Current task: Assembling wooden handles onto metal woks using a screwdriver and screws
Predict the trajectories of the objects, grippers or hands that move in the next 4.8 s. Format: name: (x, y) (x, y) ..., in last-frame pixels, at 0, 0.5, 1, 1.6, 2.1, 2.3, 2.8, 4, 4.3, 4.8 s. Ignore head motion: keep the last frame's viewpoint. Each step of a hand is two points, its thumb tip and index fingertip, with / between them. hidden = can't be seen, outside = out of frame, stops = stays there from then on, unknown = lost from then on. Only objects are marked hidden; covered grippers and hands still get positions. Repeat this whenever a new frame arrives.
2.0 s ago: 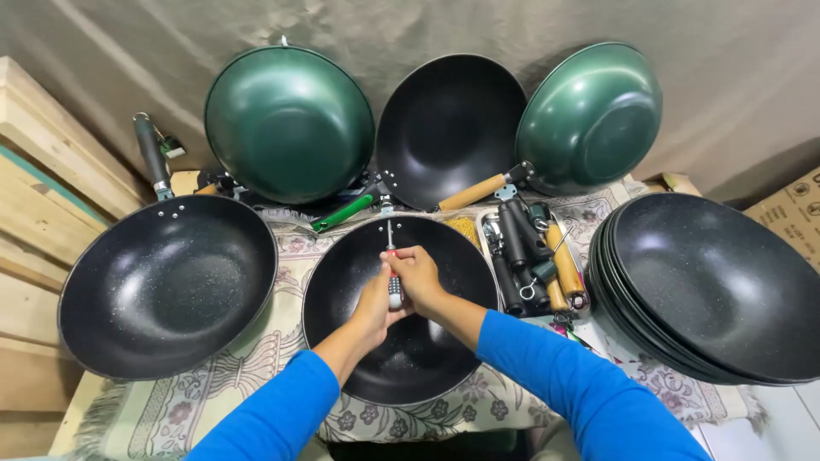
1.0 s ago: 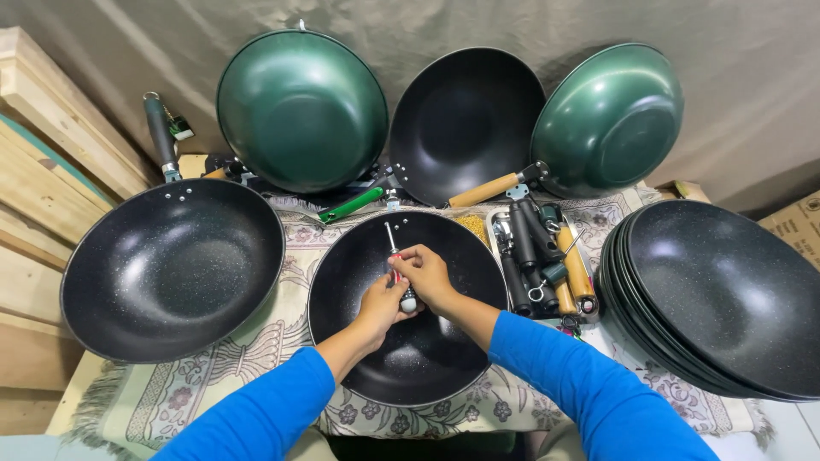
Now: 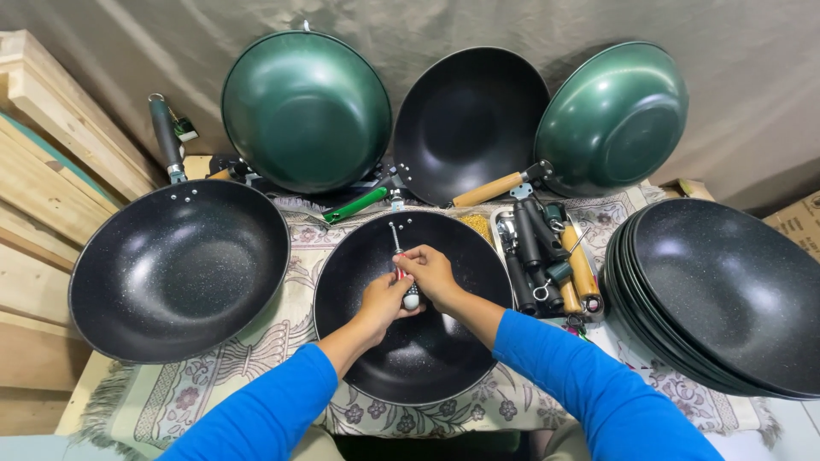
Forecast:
left hand: (409, 275)/(400, 278) (409, 276)/(400, 275) (423, 284)/(402, 273) (420, 280)/(413, 280) (404, 281)/(407, 288) (401, 279)/(407, 288) (409, 286)/(400, 288) (404, 285)/(404, 287) (397, 273)/(402, 276) (399, 276)/(393, 271)
right hand: (396, 259)/(403, 259) (396, 256)/(402, 256) (397, 253)/(402, 259) (405, 283)/(407, 289) (407, 281)/(404, 287) (405, 289)/(404, 288) (410, 290)/(407, 282) (403, 300)/(403, 279) (397, 285)/(399, 270) (395, 284)/(396, 272)

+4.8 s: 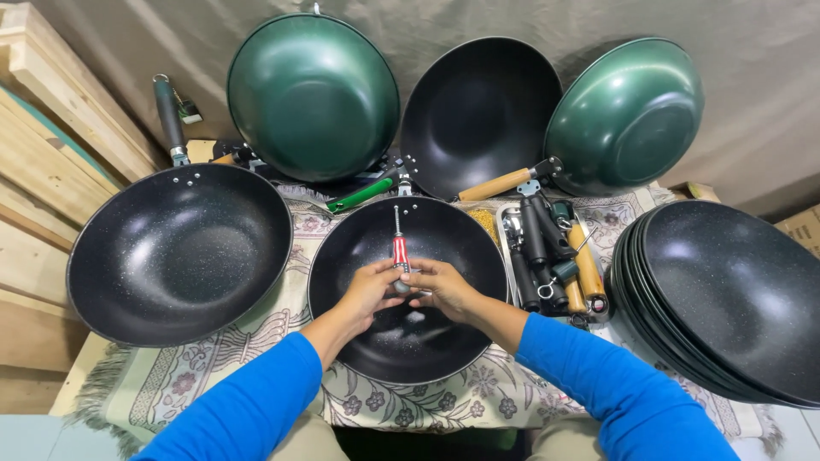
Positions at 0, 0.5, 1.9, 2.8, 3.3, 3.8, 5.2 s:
left hand: (402, 268)/(396, 263) (408, 274)/(398, 259) (415, 277)/(399, 259) (410, 285)/(394, 263) (411, 285)/(393, 258) (408, 285)/(392, 258) (407, 277)/(393, 259)
right hand: (398, 276)/(399, 264) (407, 261)/(403, 260) (413, 261)/(408, 260) (404, 274)/(404, 266) stops

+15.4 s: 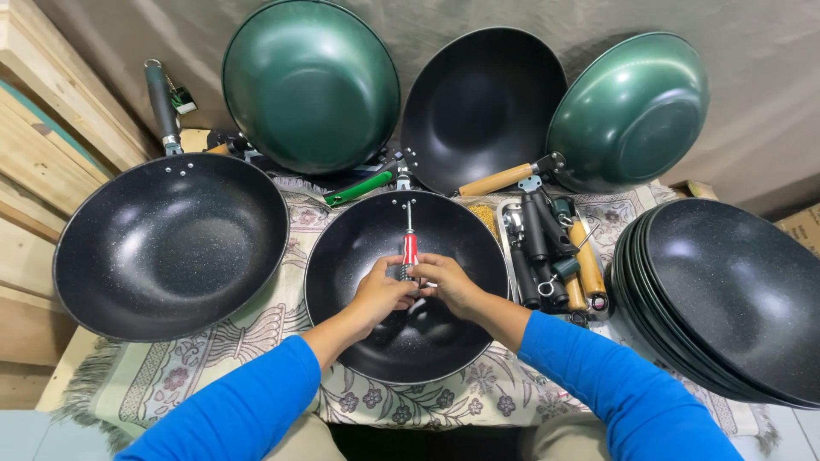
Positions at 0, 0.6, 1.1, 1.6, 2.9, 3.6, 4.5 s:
right hand: (407, 270)/(403, 264) (406, 265)/(403, 260) (408, 265)/(403, 258) (409, 263)/(405, 255) (405, 258)/(411, 247) stops

